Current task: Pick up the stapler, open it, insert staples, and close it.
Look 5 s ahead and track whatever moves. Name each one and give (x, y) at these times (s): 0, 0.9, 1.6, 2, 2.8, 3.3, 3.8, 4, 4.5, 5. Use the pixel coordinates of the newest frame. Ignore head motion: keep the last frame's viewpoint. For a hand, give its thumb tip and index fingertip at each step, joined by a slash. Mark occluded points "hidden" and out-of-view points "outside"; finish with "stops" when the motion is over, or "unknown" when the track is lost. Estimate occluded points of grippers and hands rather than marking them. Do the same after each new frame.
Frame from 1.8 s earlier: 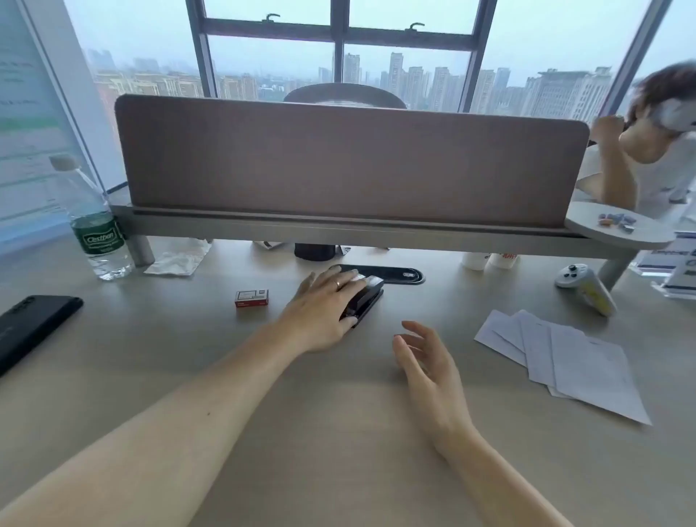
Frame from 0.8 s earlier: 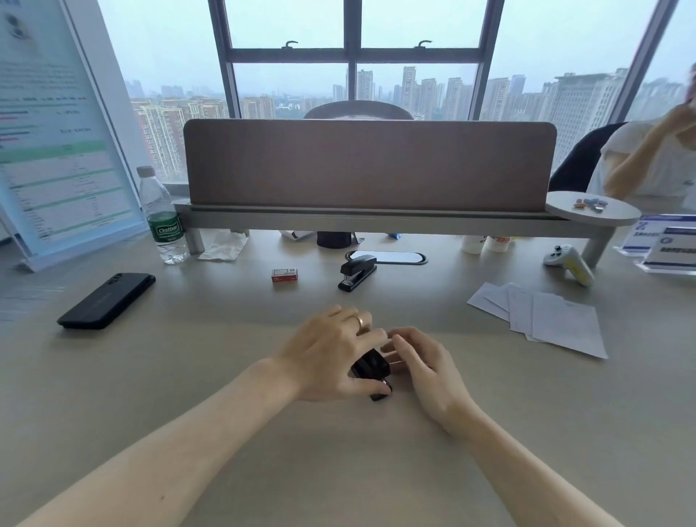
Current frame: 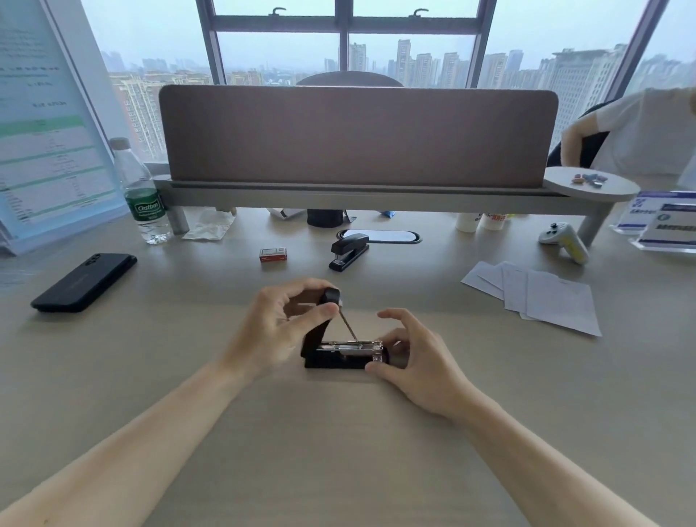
black stapler: (337, 350) (318, 349) (317, 350) (317, 349) (332, 351) stops
small red and white staple box: (273, 255) (273, 255) (273, 255) (273, 255) (316, 255) (363, 311) stops
left hand: (336, 312)/(340, 297) (245, 345)/(263, 339) (245, 334)/(261, 330) (242, 291)/(258, 299) (309, 264)/(313, 253) (359, 317)/(366, 304) (347, 324)/(351, 301) (338, 325)/(339, 301) (335, 319)/(337, 310) (340, 283)/(341, 284)
right hand: (369, 367)/(376, 320) (378, 364)/(382, 350) (377, 362)/(378, 346) (373, 344)/(374, 327) (379, 284)/(376, 275) (392, 309)/(381, 295) (367, 321)/(365, 305) (370, 321)/(367, 306) (370, 321)/(367, 307) (370, 323)/(370, 299)

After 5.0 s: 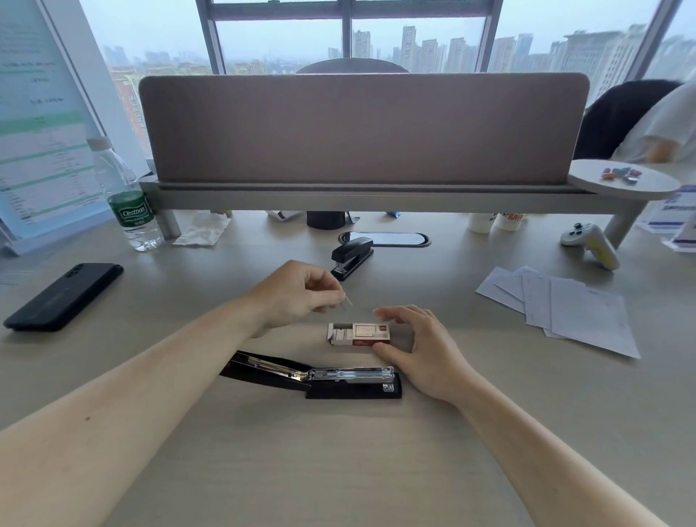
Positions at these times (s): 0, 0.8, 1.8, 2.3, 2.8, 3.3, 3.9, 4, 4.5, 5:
black stapler: (321, 379) (321, 379) (321, 379) (321, 379) (359, 391) (331, 382) (364, 382) (368, 380) (374, 381) (379, 386)
strip of staples: (346, 299) (377, 324) (378, 372) (370, 374) (378, 374) hidden hidden hidden hidden hidden
left hand: (340, 300)/(341, 303) (373, 332)/(366, 322) (367, 375)/(371, 373) (357, 383)/(356, 374) (370, 389)/(374, 375) (284, 380)/(294, 358) (386, 364)/(374, 367) (385, 338)/(374, 374) (389, 332)/(375, 379) (390, 336)/(362, 374)
right hand: (375, 345)/(374, 316) (383, 331)/(392, 322) (385, 387)/(388, 369) (384, 386)/(389, 367) (386, 387)/(389, 369) (384, 389)/(387, 376) (383, 389)/(401, 354) (384, 389)/(404, 350) (385, 390)/(403, 346) (426, 374)/(419, 338)

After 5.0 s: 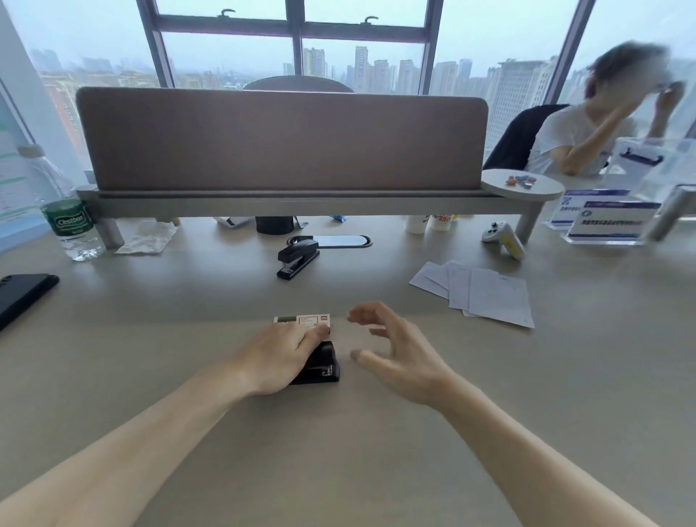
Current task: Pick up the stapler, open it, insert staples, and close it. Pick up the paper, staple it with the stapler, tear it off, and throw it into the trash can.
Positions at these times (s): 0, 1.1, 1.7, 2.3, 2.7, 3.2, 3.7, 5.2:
black stapler: (315, 364) (308, 369) (308, 369) (306, 375) (298, 374) (310, 374) (308, 373) (294, 371)
white sheet of paper: (499, 297) (497, 256) (380, 304) (385, 348) (400, 347) (396, 375) (391, 371) (377, 391)
left hand: (324, 320)/(302, 357) (370, 284)/(372, 280) (333, 288)/(340, 311) (314, 341)/(312, 359) (310, 315)/(314, 330) (314, 334)/(319, 344) (314, 335)/(316, 353) (325, 300)/(323, 311)
right hand: (354, 348)/(350, 319) (528, 260)/(524, 259) (408, 305)/(402, 302) (410, 343)/(403, 346) (420, 355)/(423, 350) (441, 377)/(423, 377) (433, 380)/(422, 378) (409, 361)/(423, 335)

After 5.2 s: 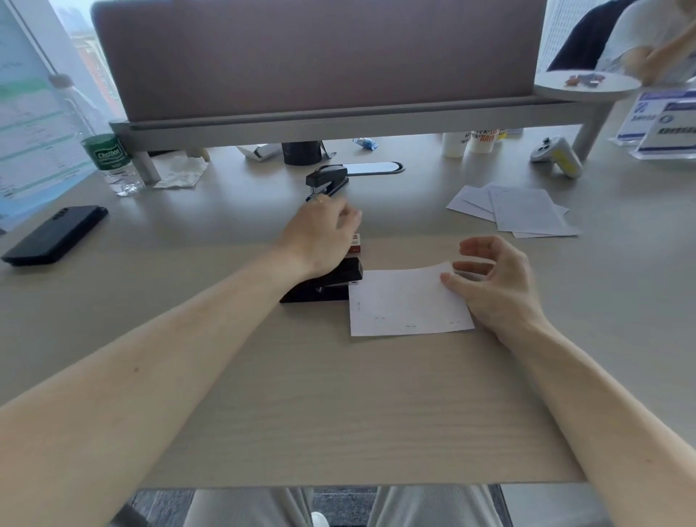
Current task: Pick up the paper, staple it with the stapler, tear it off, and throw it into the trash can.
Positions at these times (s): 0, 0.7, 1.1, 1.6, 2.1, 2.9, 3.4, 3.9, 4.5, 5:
white sheet of paper: (409, 301) (407, 300) (408, 300) (408, 299) (408, 300) (407, 301) (437, 240) (354, 128) hidden hidden
left hand: (355, 210)/(354, 224) (369, 227)/(361, 221) (371, 231)/(364, 225) (371, 233)/(364, 229) (370, 234)/(370, 231) (379, 209)/(372, 215) (382, 203)/(378, 208) (354, 55)/(352, 77) unknown
right hand: (444, 274)/(459, 247) (446, 275)/(459, 252) (445, 276)/(457, 252) (444, 273)/(458, 251) (445, 274)/(458, 251) (446, 274)/(457, 251) (494, 240)/(507, 225) (372, 77)/(390, 7) unknown

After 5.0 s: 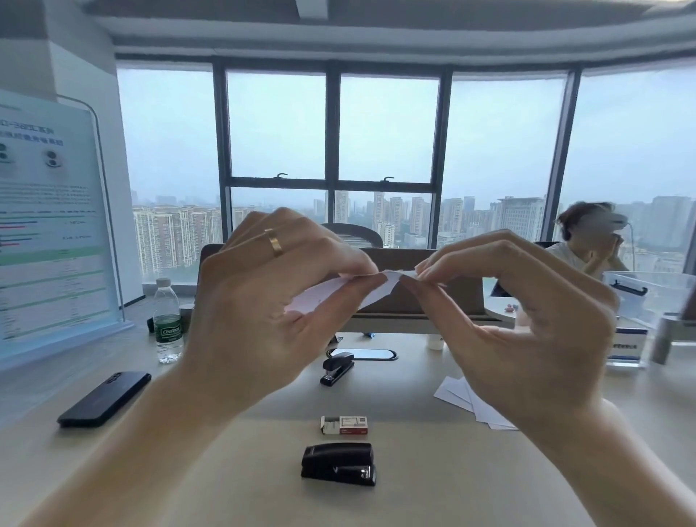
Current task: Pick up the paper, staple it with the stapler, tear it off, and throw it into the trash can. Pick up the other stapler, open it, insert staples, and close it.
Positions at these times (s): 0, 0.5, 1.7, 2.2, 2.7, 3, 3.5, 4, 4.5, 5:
white sheet of paper: (382, 288) (383, 302) hidden hidden outside outside outside outside hidden hidden

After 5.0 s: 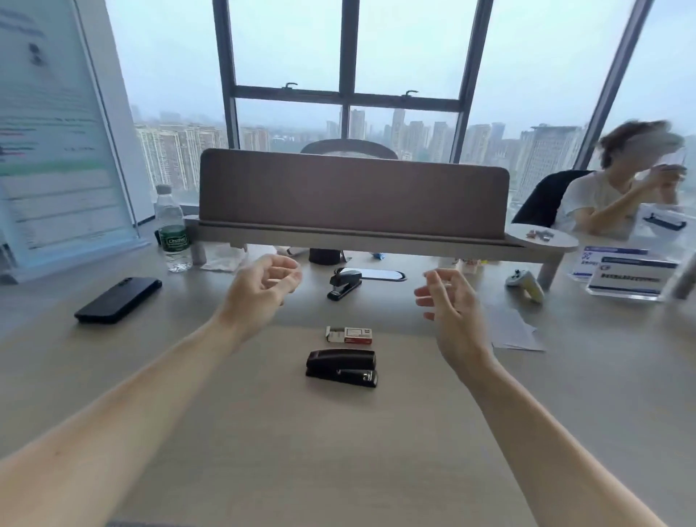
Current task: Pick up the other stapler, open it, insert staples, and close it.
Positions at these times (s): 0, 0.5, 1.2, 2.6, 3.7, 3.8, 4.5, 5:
black stapler: (341, 367) (347, 364) (311, 347) (305, 280) stops
black stapler: (345, 285) (345, 285) (345, 285) (354, 272) (333, 386) (332, 382) (328, 376) (304, 371)
left hand: (299, 273)/(299, 270) (334, 373)/(353, 351) (314, 336)/(300, 337) (345, 274)/(341, 271) (332, 356)/(326, 353) (333, 389)/(337, 365) (331, 340)/(333, 335) (238, 345)/(253, 346)
right hand: (430, 272)/(422, 278) (399, 324)/(391, 331) (389, 312)/(379, 319) (391, 302)/(377, 316) (338, 403)/(346, 378) (334, 416)/(342, 381) (352, 395)/(360, 368) (357, 391)/(359, 365)

